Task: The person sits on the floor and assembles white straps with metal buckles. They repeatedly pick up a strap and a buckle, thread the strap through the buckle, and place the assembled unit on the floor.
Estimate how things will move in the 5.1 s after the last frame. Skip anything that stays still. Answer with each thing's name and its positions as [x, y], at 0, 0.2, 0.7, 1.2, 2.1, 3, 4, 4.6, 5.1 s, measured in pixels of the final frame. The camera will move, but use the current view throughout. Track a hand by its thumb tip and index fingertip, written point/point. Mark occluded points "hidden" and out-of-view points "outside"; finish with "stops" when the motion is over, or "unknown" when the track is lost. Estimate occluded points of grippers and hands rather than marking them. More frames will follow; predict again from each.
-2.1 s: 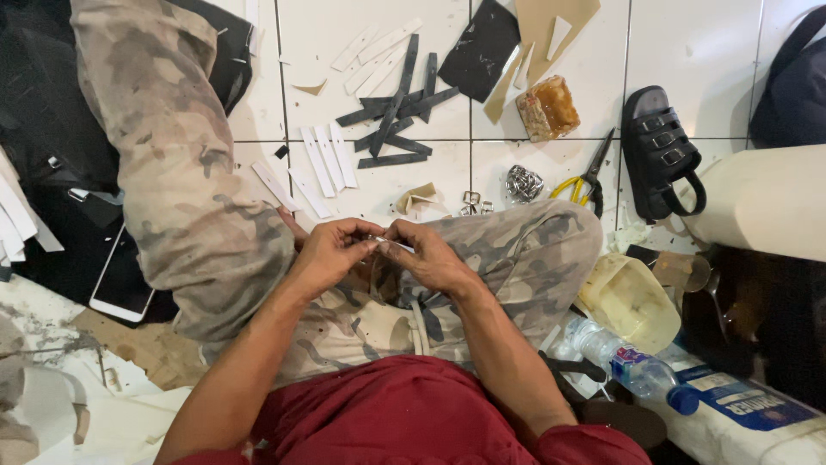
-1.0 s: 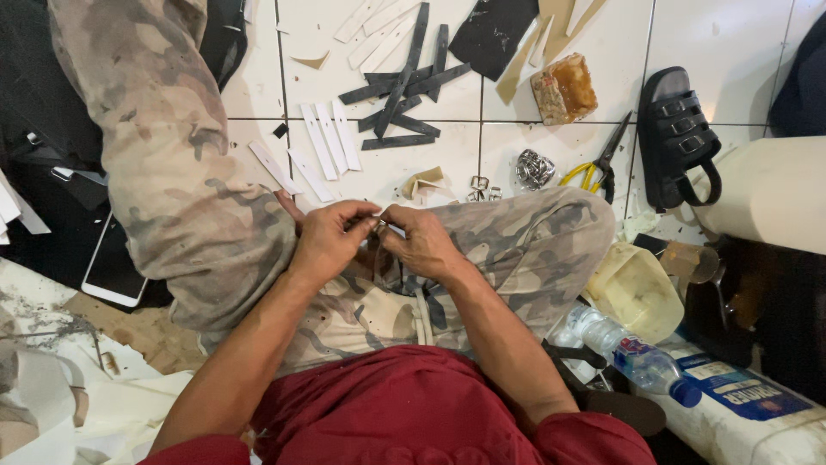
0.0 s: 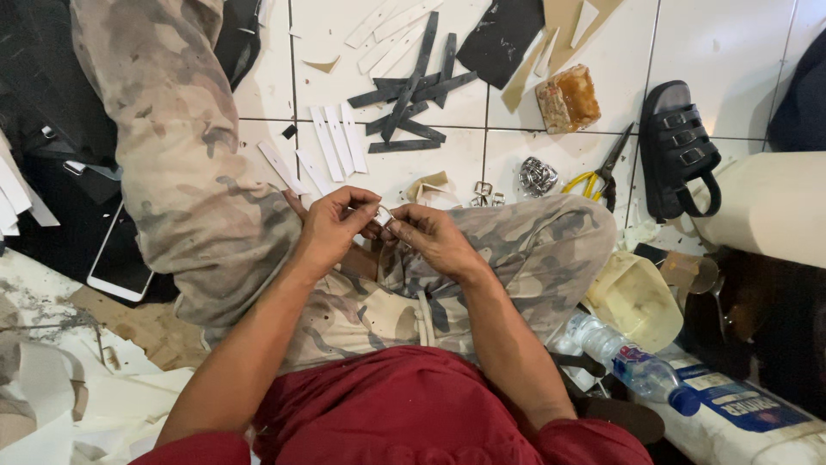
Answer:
white strap with metal buckle: [383, 217] [385, 211] [384, 212] [388, 224] [483, 138] stops
white strap: [280, 168] [280, 168] [280, 168] [280, 168] [280, 168] [286, 155] [422, 196] [568, 150] [549, 144]
metal buckle: [483, 189] [483, 189] [483, 189] [483, 189] [483, 189] [483, 189] [483, 189] [483, 189] [466, 183]
left hand: [374, 207]/[376, 202] [368, 206]/[376, 203] [381, 220]/[379, 201] [380, 224]/[378, 220] [279, 131]/[276, 110] [286, 165]/[261, 143] [412, 196]/[407, 182] [445, 188]/[456, 182] [486, 196]/[487, 192]
right hand: [390, 225]/[381, 221] [392, 221]/[385, 216] [389, 221]/[385, 218] [389, 229]/[390, 231] [484, 148]/[488, 140] [510, 132]/[517, 124] [416, 201]/[416, 181] [575, 144]/[574, 143] [556, 133]/[547, 136]

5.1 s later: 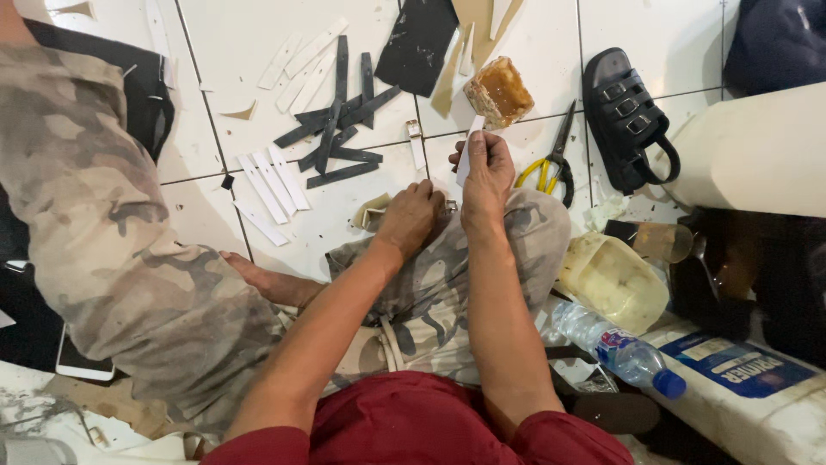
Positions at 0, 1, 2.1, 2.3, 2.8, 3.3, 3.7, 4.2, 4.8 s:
white strap: [470, 149] [361, 215] [356, 221] [353, 221] [345, 223] [344, 218] [358, 224] [357, 218] [355, 217]
metal buckle: [410, 198] [357, 194] [347, 208] [350, 210] [360, 215] [354, 215] [362, 214] [359, 206] [354, 205]
left hand: [434, 206]/[436, 200] [350, 201]/[350, 182] [338, 204]/[337, 203] [341, 207]/[341, 205] [347, 212]/[345, 209] [336, 207]/[338, 204] [345, 211]/[348, 199] [350, 204]/[352, 201] [349, 208]/[346, 195]
right hand: [478, 135]/[473, 138] [368, 206]/[363, 203] [364, 220]/[357, 210] [361, 223]/[355, 215] [363, 227]/[359, 205] [368, 212]/[365, 195] [374, 195]/[373, 207] [359, 216]/[360, 210] [357, 216]/[357, 211]

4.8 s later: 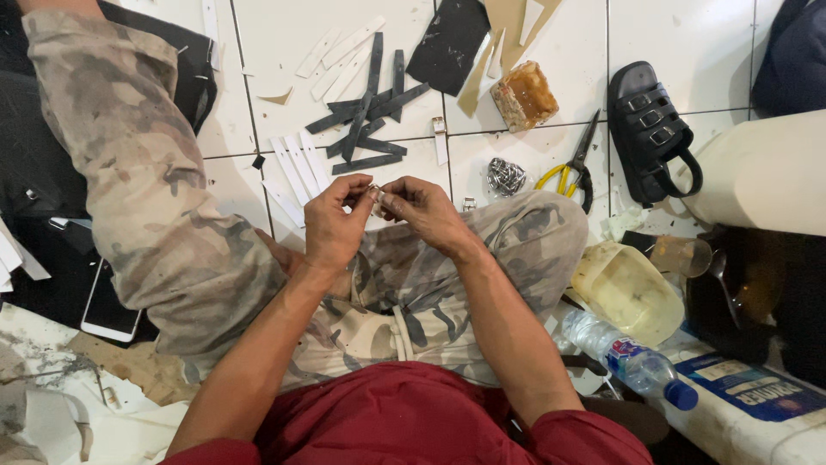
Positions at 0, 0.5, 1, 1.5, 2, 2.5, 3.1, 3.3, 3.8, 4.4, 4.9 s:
white strap: [379, 198] [380, 200] [383, 203] [356, 263] [368, 239] [370, 245] [373, 237] [370, 234] [362, 229] [359, 227] [355, 219]
metal buckle: [377, 192] [381, 195] [378, 196] [346, 255] [365, 234] [369, 242] [365, 234] [364, 231] [360, 224] [360, 227] [357, 220]
left hand: [374, 191]/[372, 178] [375, 189]/[375, 183] [372, 195]/[373, 185] [344, 252]/[333, 242] [361, 233]/[359, 223] [366, 245]/[370, 234] [366, 243]/[376, 230] [363, 239]/[376, 227] [357, 231]/[353, 217] [338, 217]/[333, 206] [325, 213]/[332, 197]
right hand: [380, 199]/[380, 196] [384, 201]/[383, 197] [388, 199]/[382, 198] [363, 268]/[370, 268] [371, 245]/[370, 233] [369, 254]/[375, 246] [378, 250]/[384, 242] [375, 243]/[384, 236] [355, 244]/[355, 219] [354, 236]/[355, 219] [365, 230]/[363, 215]

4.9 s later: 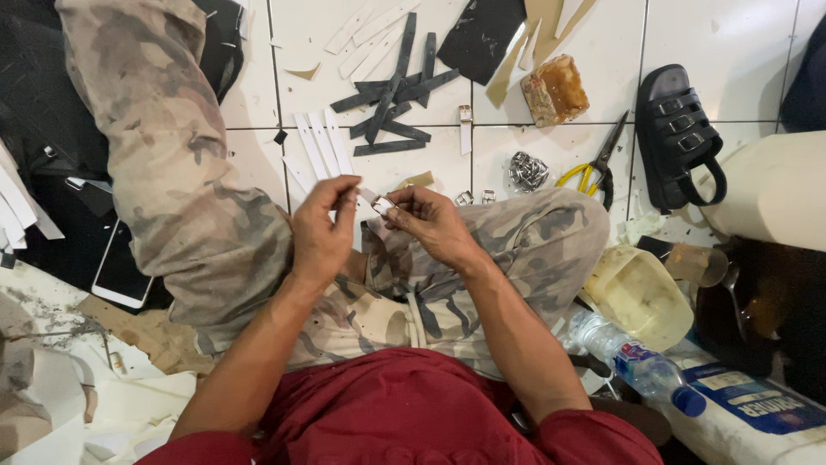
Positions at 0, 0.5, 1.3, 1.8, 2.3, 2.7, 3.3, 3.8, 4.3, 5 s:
white strap: [378, 203] [382, 212] [399, 210] [404, 217] [396, 206] stops
left hand: [350, 194]/[359, 178] [375, 206]/[375, 193] [374, 209]/[371, 195] [379, 213]/[377, 203] [373, 208]/[369, 197] [380, 214]/[373, 198] [377, 217]/[375, 200] [377, 220]/[377, 196] [380, 218]/[375, 206] [382, 223]/[381, 216]
right hand: [389, 214]/[386, 200] [384, 217]/[382, 206] [428, 176]/[402, 182] [394, 207]/[393, 198] [415, 186]/[404, 189] [396, 215]/[401, 204] [399, 213]/[404, 200] [397, 211]/[404, 199] [397, 221]/[405, 207] [397, 219]/[402, 201]

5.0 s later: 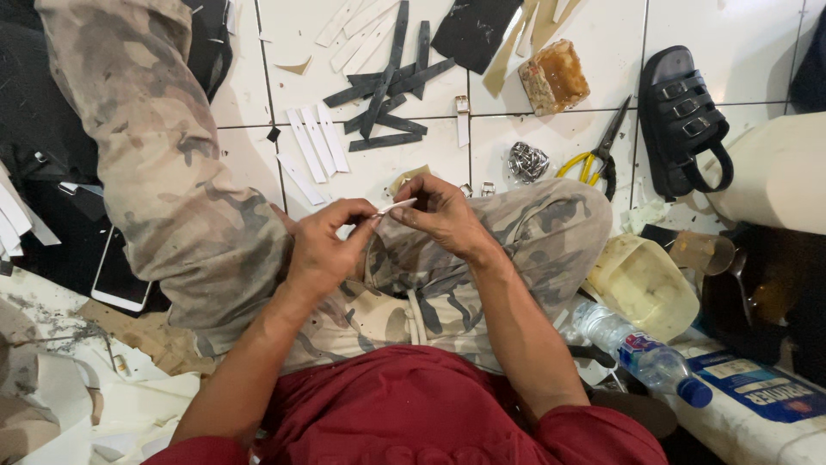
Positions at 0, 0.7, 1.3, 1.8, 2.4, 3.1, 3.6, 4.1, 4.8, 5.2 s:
white strap: [396, 207] [396, 201] [394, 223] [388, 214] [376, 210] [382, 215] [385, 209] [456, 121] [465, 122] [464, 122]
metal buckle: [378, 213] [381, 217] [392, 221] [376, 213] [372, 209] [379, 212] [382, 207] [455, 108] stops
left hand: [377, 221]/[375, 213] [387, 224]/[389, 226] [392, 236]/[398, 233] [375, 218]/[374, 207] [377, 210]/[374, 196] [373, 206]/[370, 205] [379, 203]/[372, 199] [254, 144]/[254, 133] [267, 163]/[259, 152] [289, 171]/[270, 156]
right hand: [392, 215]/[398, 197] [414, 199]/[396, 183] [393, 218]/[391, 208] [380, 219]/[382, 215] [382, 215]/[383, 220] [381, 222]/[385, 218] [386, 220]/[389, 216] [454, 137]/[459, 130] [463, 135]/[473, 130] [474, 126]/[478, 120]

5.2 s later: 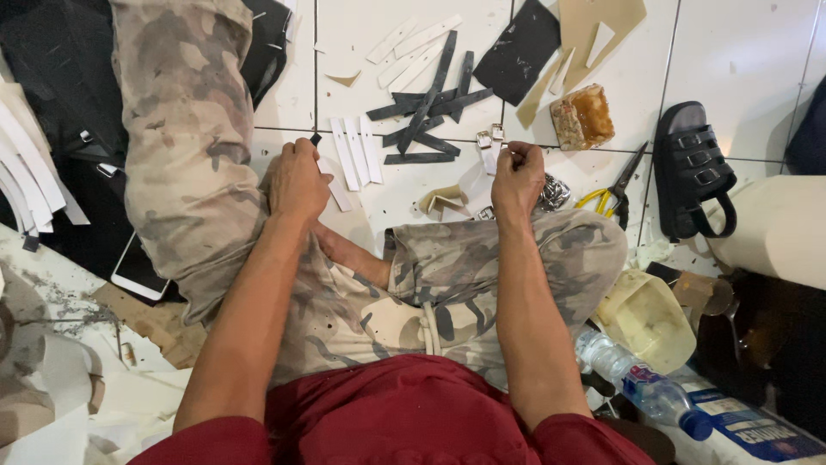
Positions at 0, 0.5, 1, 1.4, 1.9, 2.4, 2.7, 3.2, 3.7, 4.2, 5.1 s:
white strap: [334, 186] [333, 170] [333, 155] [330, 157] [330, 163] [334, 139] [333, 138] [333, 137] [333, 138] hidden hidden
left hand: [328, 175]/[313, 159] [332, 143]/[324, 131] [336, 140]/[326, 121] [324, 134]/[323, 127] [319, 139]/[317, 131] [344, 148]/[332, 132] [348, 152]/[331, 129] [348, 151]/[333, 130] [347, 153]/[334, 128] [358, 156]/[345, 136] [356, 160]/[348, 133]
right hand: [508, 152]/[512, 147] [511, 152]/[513, 147] [506, 152]/[506, 147] [502, 151]/[501, 146] [492, 151]/[491, 149] [491, 150]/[489, 149] [491, 149]/[488, 149] [491, 150]/[488, 148] [489, 149]/[486, 148] [413, 179]/[418, 168] [384, 181]/[388, 171]

